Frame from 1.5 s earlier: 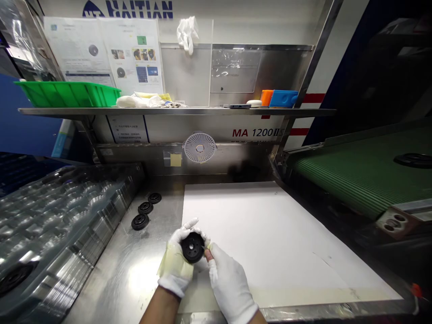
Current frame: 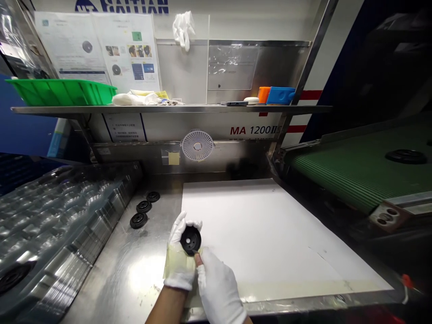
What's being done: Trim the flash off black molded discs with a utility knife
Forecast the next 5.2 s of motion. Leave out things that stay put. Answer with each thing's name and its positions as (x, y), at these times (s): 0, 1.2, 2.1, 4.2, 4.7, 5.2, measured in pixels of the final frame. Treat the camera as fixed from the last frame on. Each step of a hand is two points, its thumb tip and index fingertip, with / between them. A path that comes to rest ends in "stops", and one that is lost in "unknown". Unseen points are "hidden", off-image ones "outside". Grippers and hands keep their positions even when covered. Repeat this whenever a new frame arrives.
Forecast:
black molded disc: (190, 240) (191, 242) (193, 243) hidden hidden (131, 233)
black molded disc: (406, 157) (406, 157) (406, 157) hidden hidden (243, 220)
utility knife: (196, 256) (200, 256) (197, 258) hidden hidden (248, 203)
left hand: (186, 222)/(184, 214) (189, 226)/(193, 214) (190, 223)/(190, 215) unknown

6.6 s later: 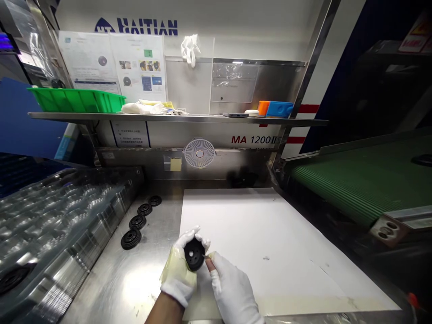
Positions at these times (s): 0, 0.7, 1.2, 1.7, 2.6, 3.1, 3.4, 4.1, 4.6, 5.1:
black molded disc: (194, 254) (192, 252) (191, 254) (191, 254) (190, 252) (189, 251) (190, 255) (189, 256) (187, 260) (182, 253)
utility knife: (207, 258) (201, 263) (204, 260) (202, 261) (194, 270) (194, 269) (201, 265) (197, 271) (196, 272) (230, 260)
left hand: (197, 233)/(196, 229) (190, 233)/(192, 228) (190, 234)/(192, 226) (188, 236)/(193, 227) (188, 233)/(187, 224) (186, 228)/(188, 226) (188, 235)/(193, 227) (190, 235)/(191, 229) (187, 237)/(190, 232) (175, 230)/(183, 225)
right hand: (212, 261)/(210, 270) (205, 265)/(201, 270) (208, 265)/(202, 269) (207, 266)/(200, 266) (199, 272)/(193, 277) (200, 274)/(193, 277) (206, 271)/(198, 268) (202, 273)/(197, 281) (202, 276)/(196, 281) (222, 278)/(225, 263)

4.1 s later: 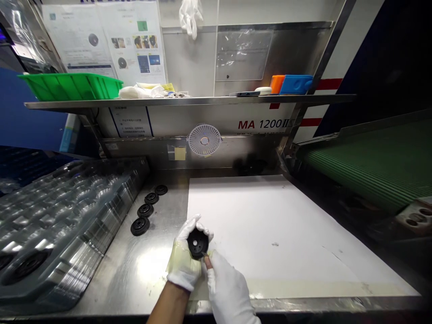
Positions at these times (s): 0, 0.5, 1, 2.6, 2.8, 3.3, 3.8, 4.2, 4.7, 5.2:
black molded disc: (197, 243) (195, 246) (190, 240) (195, 242) (201, 243) (203, 249) (203, 256) (205, 263) stops
utility knife: (206, 257) (205, 257) (238, 246) (254, 244) (263, 257) (283, 261) (269, 263) (258, 264) stops
left hand: (198, 222)/(198, 216) (194, 225)/(198, 220) (182, 218)/(189, 213) (184, 223)/(191, 214) (194, 231)/(196, 216) (195, 232)/(205, 227) (199, 234)/(214, 240) (197, 236)/(214, 250) (197, 234)/(214, 246) (201, 237)/(212, 250)
right hand: (210, 258)/(205, 265) (211, 261)/(205, 265) (231, 263)/(234, 248) (253, 251)/(244, 245) (269, 236)/(261, 223) (234, 247)/(235, 246) unknown

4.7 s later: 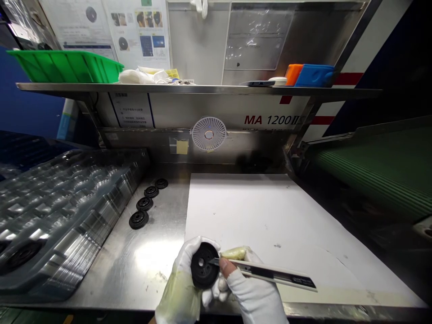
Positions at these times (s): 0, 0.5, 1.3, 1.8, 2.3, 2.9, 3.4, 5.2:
black molded disc: (205, 265) (204, 266) (204, 268) (203, 270) (206, 263) (211, 266) (211, 269) (119, 233)
utility knife: (265, 273) (263, 270) (262, 272) (261, 272) (259, 264) (268, 273) (269, 281) (240, 167)
left hand: (198, 234)/(215, 247) (202, 237)/(213, 251) (198, 236)/(215, 251) (197, 237)/(215, 256) (203, 239)/(219, 247) (224, 263)/(221, 255) (228, 269)/(224, 260) unknown
right hand: (219, 253)/(224, 266) (220, 253)/(221, 267) (220, 255)/(221, 266) (220, 257)/(222, 267) (230, 253)/(227, 275) (234, 256)/(236, 261) (230, 268)/(233, 271) (238, 177)/(235, 171)

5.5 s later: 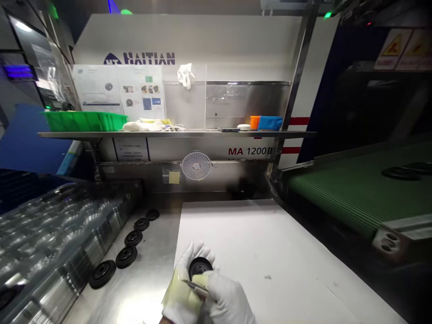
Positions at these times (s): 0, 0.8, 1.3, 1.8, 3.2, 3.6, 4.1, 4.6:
black molded disc: (200, 270) (186, 296) (188, 300) (186, 294) (187, 299) stops
utility knife: (197, 287) (211, 301) (208, 295) (196, 312) (201, 307) (199, 309) (197, 315) (198, 317)
left hand: (195, 246)/(200, 243) (187, 274)/(188, 260) (191, 265)/(193, 265) (186, 269)/(189, 257) (185, 273)/(188, 257) stops
right hand: (196, 289)/(190, 286) (214, 302)/(213, 319) (210, 298)/(207, 308) (200, 311)/outside (204, 310)/outside (204, 314)/outside (202, 318)/outside (203, 320)/outside

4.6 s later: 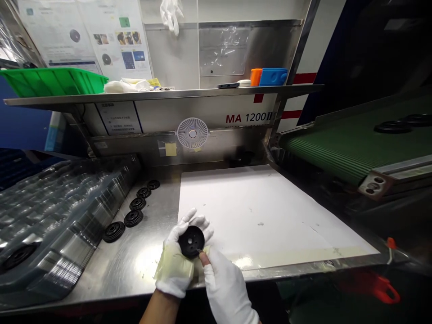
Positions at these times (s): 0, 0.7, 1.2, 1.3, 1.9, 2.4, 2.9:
black molded disc: (192, 241) (193, 244) (192, 243) (194, 243) (194, 245) (193, 247) (191, 302)
utility knife: (201, 252) (203, 253) (200, 258) (205, 251) (205, 254) (205, 255) (247, 303)
left hand: (189, 223)/(191, 212) (191, 223)/(196, 216) (190, 222)/(193, 218) (190, 224)/(193, 218) (193, 224)/(195, 217) (190, 226)/(193, 219) (186, 265)/(184, 253)
right hand: (206, 253)/(202, 264) (208, 252)/(206, 266) (207, 257)/(203, 271) (208, 255)/(205, 267) (209, 257)/(204, 264) (210, 258)/(205, 268) (238, 310)/(237, 317)

